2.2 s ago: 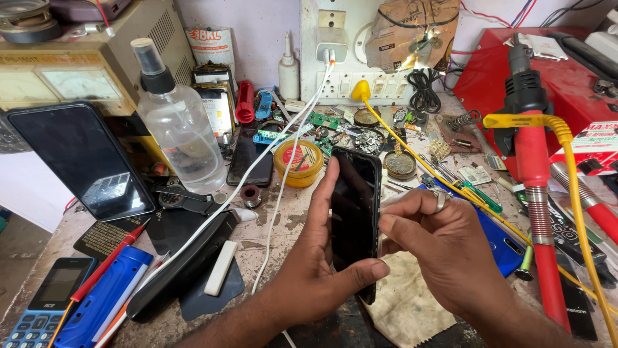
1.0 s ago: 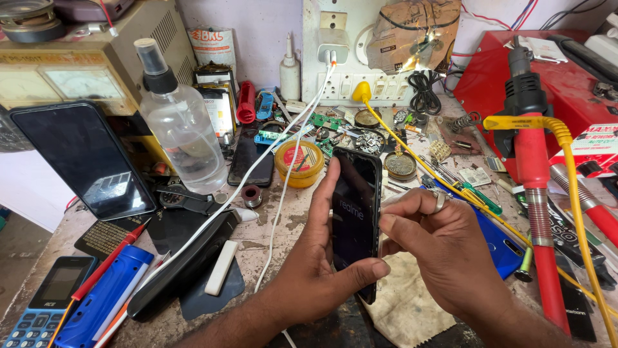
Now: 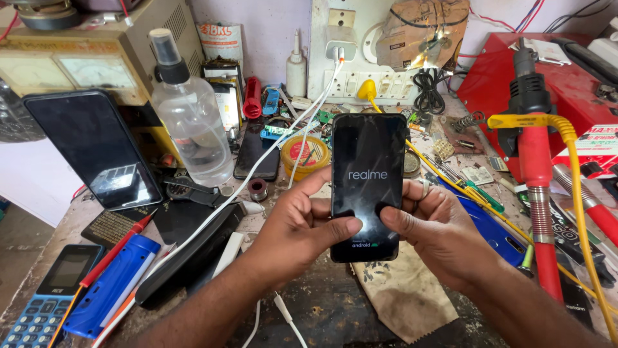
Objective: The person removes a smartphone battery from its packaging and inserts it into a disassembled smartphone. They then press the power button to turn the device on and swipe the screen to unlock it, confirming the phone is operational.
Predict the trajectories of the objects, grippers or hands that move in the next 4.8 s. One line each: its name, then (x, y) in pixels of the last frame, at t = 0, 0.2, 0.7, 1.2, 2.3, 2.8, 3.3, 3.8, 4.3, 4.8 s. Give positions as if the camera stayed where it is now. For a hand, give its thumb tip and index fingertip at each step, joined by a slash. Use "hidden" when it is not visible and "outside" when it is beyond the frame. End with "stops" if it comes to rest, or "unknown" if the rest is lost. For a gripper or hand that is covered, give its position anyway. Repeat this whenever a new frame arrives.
black Realme smartphone: (367, 188) (369, 174) (370, 170) (344, 176) (344, 189) (342, 186) (348, 182) (363, 179) stops
left hand: (355, 224)/(352, 167) (362, 220)/(343, 154) (352, 214)/(357, 177) (371, 229)/(362, 182) (326, 172)/(342, 176) (321, 169)/(337, 179) (334, 178)/(347, 170) (357, 227)/(365, 197) (352, 231)/(363, 197) (332, 217)/(354, 181)
right hand: (388, 212)/(375, 197) (385, 201)/(381, 191) (381, 218)/(378, 183) (357, 241)/(363, 192) (387, 228)/(358, 187) (371, 225)/(352, 187) (363, 228)/(360, 183) (379, 209)/(374, 183) (377, 214)/(375, 177) (383, 214)/(370, 171)

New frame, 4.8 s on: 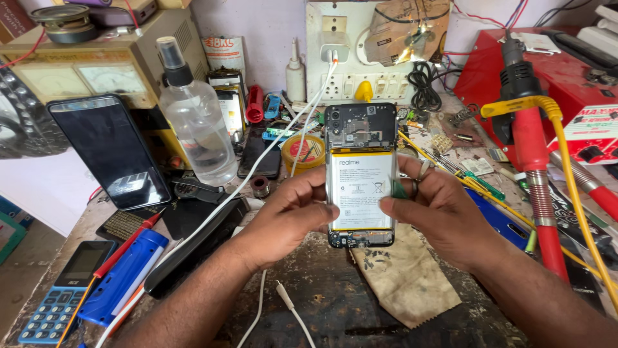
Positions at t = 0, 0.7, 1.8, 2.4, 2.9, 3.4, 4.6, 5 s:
black Realme smartphone: (361, 176) (364, 175) (361, 175) (365, 174) (371, 178) (370, 180) (389, 183) (373, 183)
left hand: (334, 212)/(355, 177) (348, 215)/(360, 187) (353, 214)/(352, 165) (358, 228)/(349, 153) (358, 230)/(350, 154) (361, 232)/(360, 160) (371, 215)/(339, 140) (346, 203)/(340, 154)
right hand: (384, 207)/(369, 166) (385, 205)/(380, 164) (384, 201)/(379, 161) (391, 195)/(378, 161) (393, 181)/(385, 180) (401, 179)/(384, 170) (411, 170)/(371, 174) (381, 193)/(369, 171)

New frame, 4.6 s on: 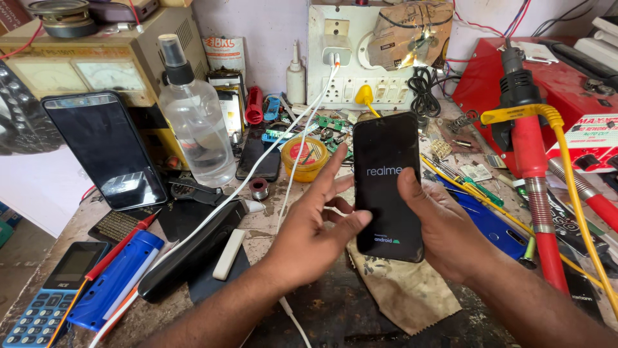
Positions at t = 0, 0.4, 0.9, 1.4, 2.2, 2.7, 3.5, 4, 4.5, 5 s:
black Realme smartphone: (388, 188) (372, 187) (366, 175) (357, 157) (342, 171) (342, 175) (349, 168) (351, 171) (352, 171) (354, 164)
left hand: (370, 220)/(339, 143) (345, 207)/(340, 158) (341, 199)/(349, 180) (334, 183)/(334, 162) (370, 248)/(370, 213) unknown
right hand: (411, 175)/(371, 178) (381, 197)/(368, 175) (372, 199)/(372, 172) (366, 184)/(358, 174) (349, 197)/(338, 186) (349, 196)/(340, 188) (354, 189)/(342, 176) stops

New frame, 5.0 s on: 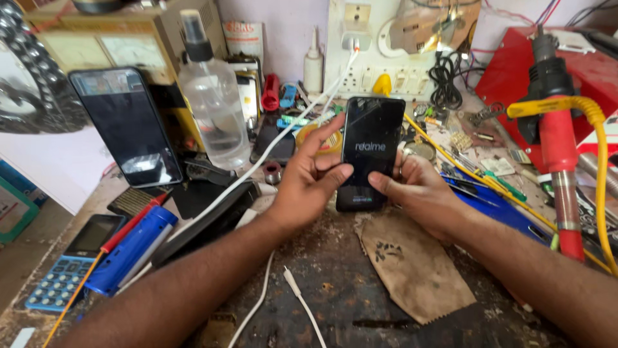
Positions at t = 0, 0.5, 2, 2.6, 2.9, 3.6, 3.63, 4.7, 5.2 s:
black Realme smartphone: (369, 155) (366, 153) (363, 154) (361, 154) (361, 157) (369, 158) (369, 159) (380, 155) (384, 151)
left hand: (348, 171)/(340, 116) (345, 168)/(332, 114) (348, 173)/(349, 148) (350, 179)/(349, 145) (349, 188)/(349, 150) (356, 184)/(361, 157) (356, 185)/(361, 157) (354, 173)/(366, 151) (355, 167)/(372, 155)
right hand: (370, 178)/(358, 164) (366, 176)/(359, 165) (365, 180)/(357, 169) (365, 181)/(358, 166) (366, 189)/(357, 170) (371, 193)/(369, 158) (370, 194)/(368, 160) (383, 190)/(381, 162) (390, 177)/(387, 156)

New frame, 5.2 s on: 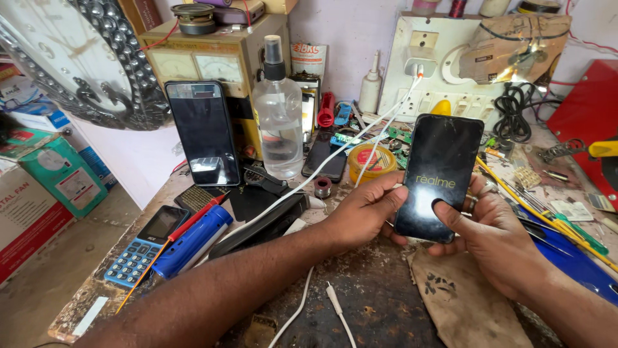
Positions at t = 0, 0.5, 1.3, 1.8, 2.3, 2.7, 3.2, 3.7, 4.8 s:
black Realme smartphone: (436, 178) (434, 180) (430, 186) (429, 185) (425, 186) (418, 177) (422, 182) (418, 187) (418, 194)
left hand: (404, 191)/(422, 181) (399, 195)/(417, 186) (395, 199)/(410, 194) (394, 200)/(410, 194) (392, 199)/(407, 192) (387, 192)/(401, 190) (388, 197)/(404, 192) (388, 197)/(403, 180) (386, 203)/(400, 189)
right hand: (441, 206)/(438, 184) (476, 181)/(437, 188) (461, 189)/(428, 198) (422, 232)/(426, 195) (420, 228)/(422, 191) (439, 207)/(450, 176) (453, 196)/(448, 189) (448, 203)/(445, 192) (447, 207)/(446, 186)

